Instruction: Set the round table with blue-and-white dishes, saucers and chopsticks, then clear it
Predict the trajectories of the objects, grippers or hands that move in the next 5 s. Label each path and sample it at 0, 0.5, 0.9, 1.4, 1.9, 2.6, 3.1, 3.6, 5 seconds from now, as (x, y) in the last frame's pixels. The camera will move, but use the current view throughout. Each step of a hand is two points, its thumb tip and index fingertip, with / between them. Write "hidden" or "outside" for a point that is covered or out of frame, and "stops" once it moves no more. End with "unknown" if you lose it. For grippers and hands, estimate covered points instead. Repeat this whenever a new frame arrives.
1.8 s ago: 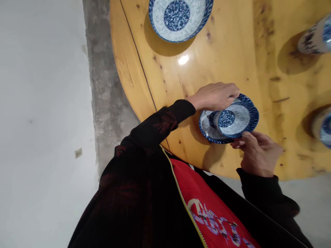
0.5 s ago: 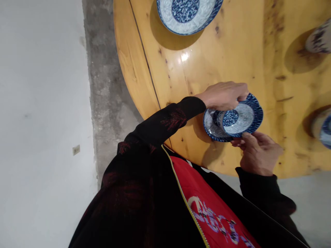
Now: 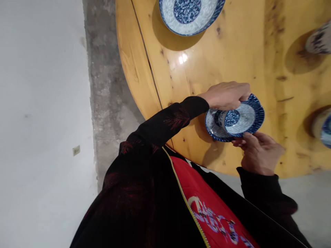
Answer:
blue-and-white bowl: (241, 116) (234, 115) stops
right hand: (242, 134)/(246, 136) (248, 148)/(248, 146) (208, 160)/(207, 158) (200, 177)/(197, 169) (195, 197)/(193, 186) (185, 183)/(183, 174) (192, 154)/(194, 150) (221, 131)/(220, 132) (220, 126)/(223, 126)

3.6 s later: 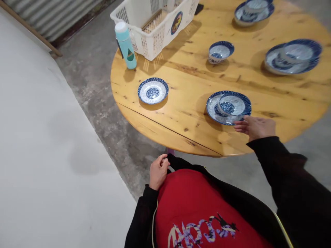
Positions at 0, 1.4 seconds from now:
left hand: (166, 159)/(169, 157) (163, 125)/(166, 125)

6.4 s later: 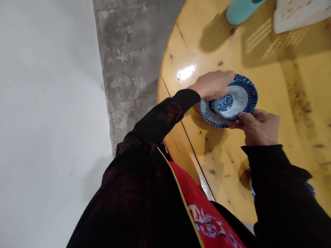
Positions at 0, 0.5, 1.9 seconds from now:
right hand: (237, 116)/(237, 115) (270, 125)/(267, 121) (224, 200)/(213, 186)

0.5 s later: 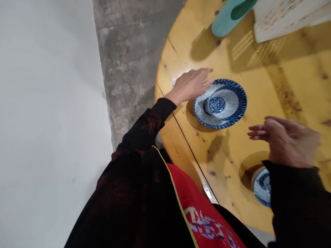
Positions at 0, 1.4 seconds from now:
right hand: (261, 125)/(259, 121) (225, 202)/(215, 188)

